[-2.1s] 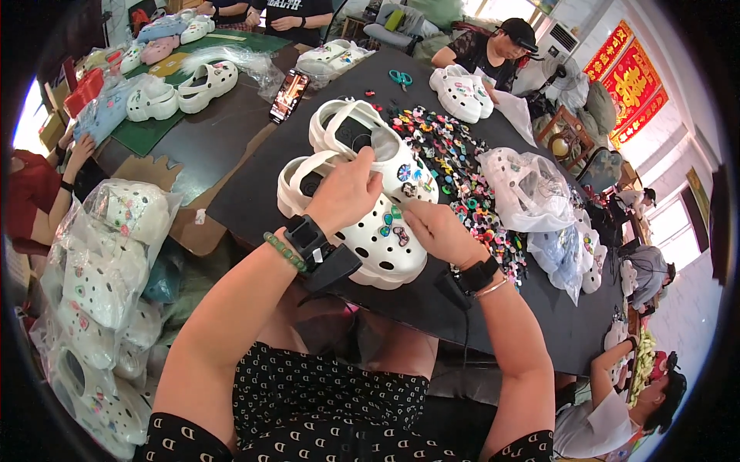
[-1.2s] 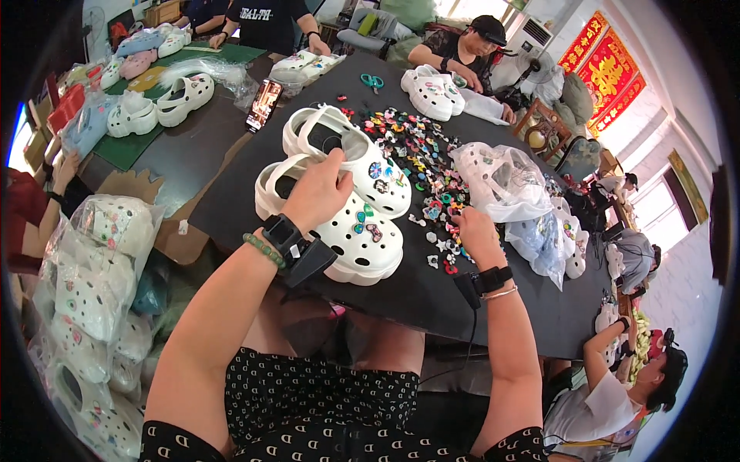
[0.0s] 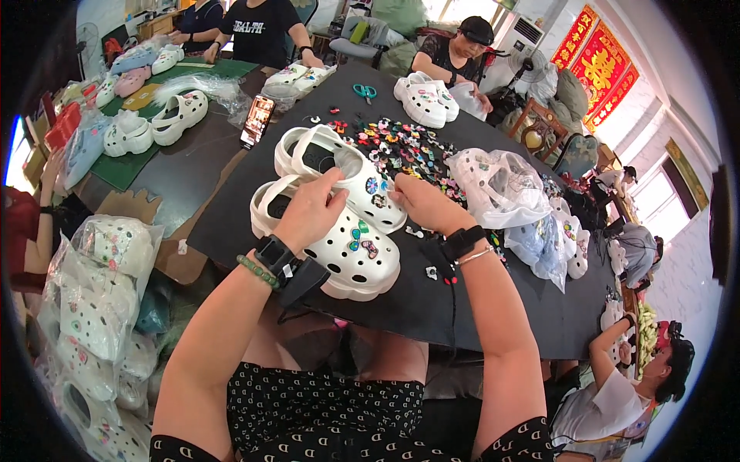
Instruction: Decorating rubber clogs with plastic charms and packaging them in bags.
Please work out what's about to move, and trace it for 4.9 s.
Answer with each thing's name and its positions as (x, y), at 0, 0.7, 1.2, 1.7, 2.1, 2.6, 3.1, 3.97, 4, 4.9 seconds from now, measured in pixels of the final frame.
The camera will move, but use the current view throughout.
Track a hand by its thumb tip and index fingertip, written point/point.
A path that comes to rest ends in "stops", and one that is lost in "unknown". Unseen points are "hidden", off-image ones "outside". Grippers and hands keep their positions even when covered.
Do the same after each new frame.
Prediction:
right hand: (390, 194)/(400, 194) (390, 195)/(399, 195) (394, 191)/(406, 202) (390, 203)/(407, 199) (394, 193)/(404, 195) (434, 176)/(433, 189) (436, 205)/(445, 206) (382, 197)/(392, 198) (382, 196)/(392, 198) (380, 204)/(387, 189)

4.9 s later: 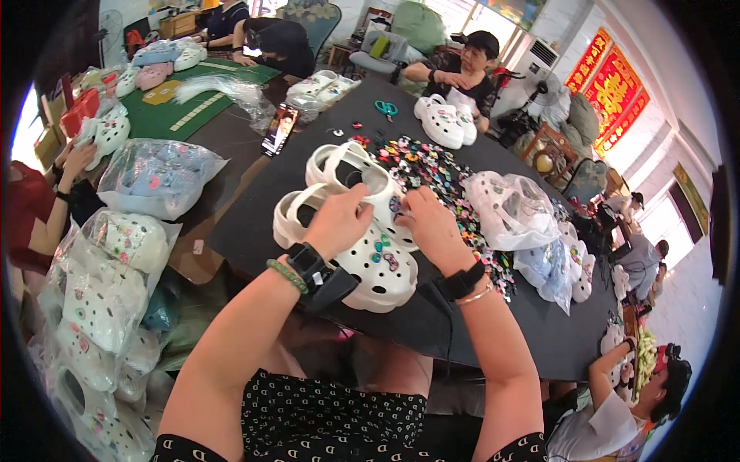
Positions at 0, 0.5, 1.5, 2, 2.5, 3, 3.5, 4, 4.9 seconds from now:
right hand: (400, 221)/(408, 206) (396, 225)/(405, 215) (393, 228)/(405, 216) (390, 229)/(398, 214) (393, 228)/(398, 213) (397, 230)/(397, 215) (397, 228)/(396, 217) (395, 224)/(400, 213) (398, 214)/(406, 215)

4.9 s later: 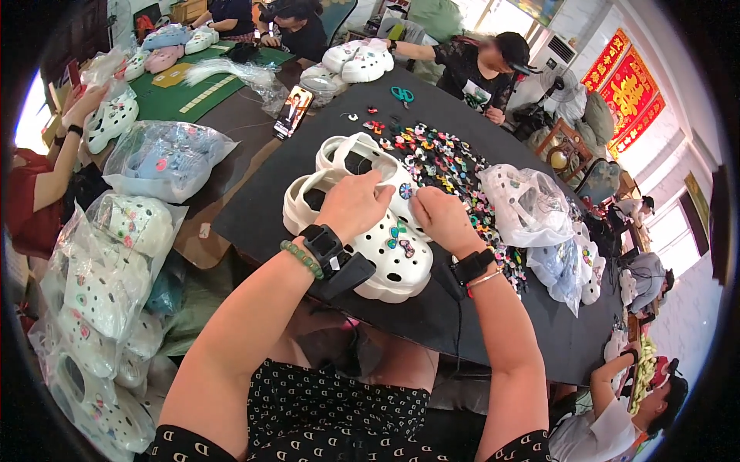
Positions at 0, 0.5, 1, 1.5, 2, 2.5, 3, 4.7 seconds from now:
white clog with round blue charm: (376, 167) (383, 166) (388, 171) (395, 174) (401, 185) (392, 187) (393, 188) (225, 109)
white clog with green charms: (364, 240) (364, 240) (364, 240) (364, 240) (364, 240) (371, 240) (372, 244) (182, 101)
dark cartoon charm: hidden hidden (423, 197) (436, 212) hidden hidden hidden hidden
left hand: (391, 189)/(372, 191) (394, 186)/(374, 190) (396, 182)/(377, 186) (395, 180)/(376, 185) (398, 182)/(377, 186) (390, 187)/(368, 192) (388, 201)/(370, 194) (171, 151)/(160, 144)
right hand: (412, 203)/(421, 205) (414, 214)/(424, 214) (422, 192)/(433, 205) (437, 209)/(444, 218) (484, 246)/(486, 238) (447, 292)/(457, 275) (438, 290)/(446, 280) (439, 300)/(441, 294)

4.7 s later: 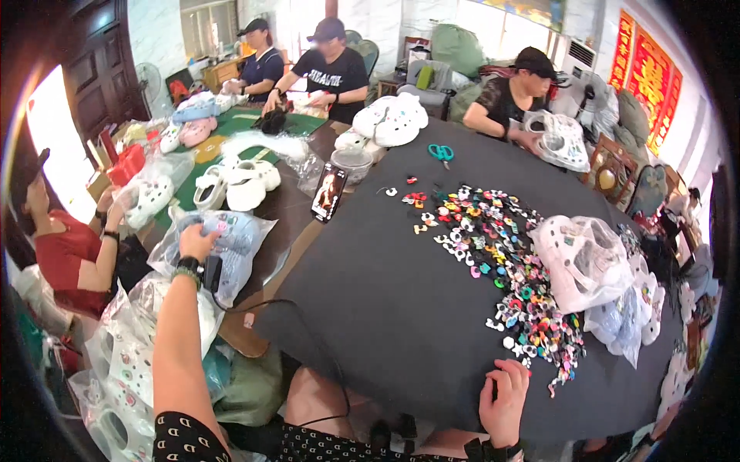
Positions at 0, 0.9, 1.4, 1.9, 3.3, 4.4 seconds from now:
light blue clog with pink charm: (208, 260) (397, 325) (412, 355) (432, 376) (434, 379) (431, 420)
light blue clog: (225, 231) (439, 265) (446, 303) (433, 326) (444, 325) (447, 358)
clear plastic bag: (215, 249) (416, 302) (427, 333) (429, 364) (439, 356) (579, 379)
left hand: (212, 233)/(201, 225) (393, 240)/(377, 224) (354, 284)/(327, 256) (354, 408)/(381, 389) (394, 364)/(398, 340) (391, 395)/(405, 377)
right hand: (491, 383)/(492, 378) (488, 374)/(492, 369) (491, 379)/(498, 367) (508, 365)/(511, 360) (533, 369)/(529, 378) (646, 388)/(649, 375)

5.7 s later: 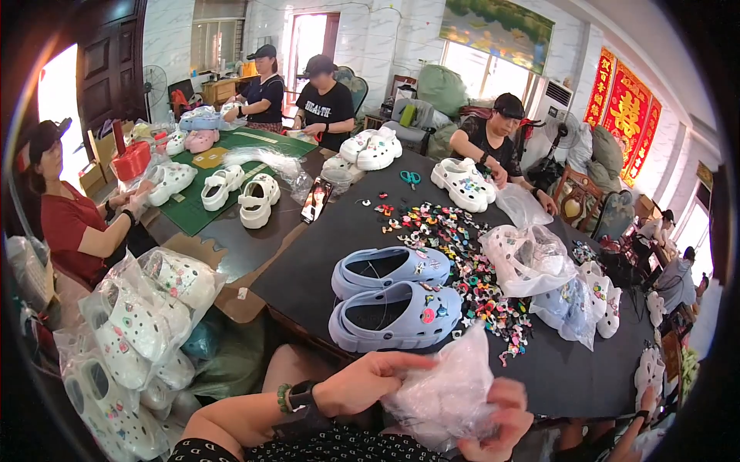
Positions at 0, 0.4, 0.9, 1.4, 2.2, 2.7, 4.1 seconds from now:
light blue clog: (393, 270) (393, 270) (393, 270) (393, 270) (393, 270) (393, 270) (379, 278)
clear plastic bag: (445, 393) (416, 410) (429, 395) (449, 396) (409, 373) (435, 354) (379, 261)
left hand: (405, 391)/(431, 359) (391, 432)/(384, 426) (397, 451)/(395, 443) (420, 414)/(433, 351) (393, 383)/(405, 347) (410, 424)/(419, 349) (384, 299)/(371, 272)
right hand: (457, 432)/(486, 408) (435, 437)/(432, 413) (436, 417)/(432, 403) (458, 398)/(467, 396) (429, 400)/(438, 373) (419, 386)/(463, 337) (396, 256)/(397, 259)

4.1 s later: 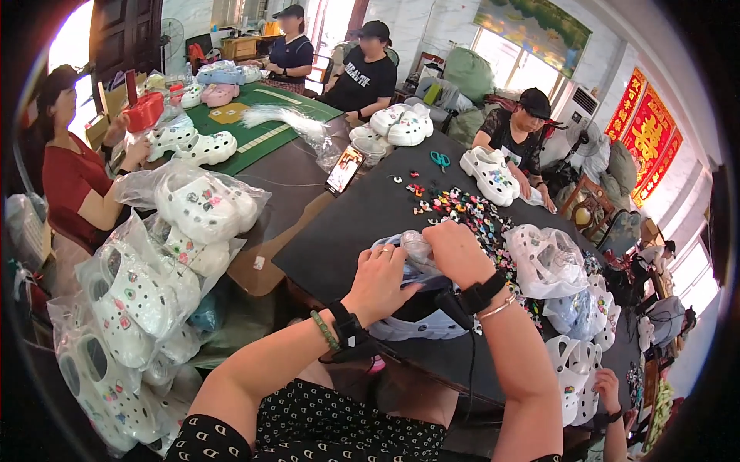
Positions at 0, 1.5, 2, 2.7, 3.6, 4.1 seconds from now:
light blue clog with pink charm: (416, 318) (416, 318) (427, 307) (430, 307) (434, 307) (436, 313)
light blue clog: (414, 266) (437, 254) (442, 253) (427, 259) stops
left hand: (414, 286)/(405, 257) (407, 290)/(414, 267) (417, 285)/(424, 263) (459, 304)/(456, 294) (457, 306)/(460, 295) (457, 321)/(459, 308)
right hand: (432, 244)/(433, 247) (481, 270)/(487, 244) (459, 319)/(473, 290) (460, 316)/(472, 292) (499, 293)/(502, 284) (472, 306)/(472, 286)

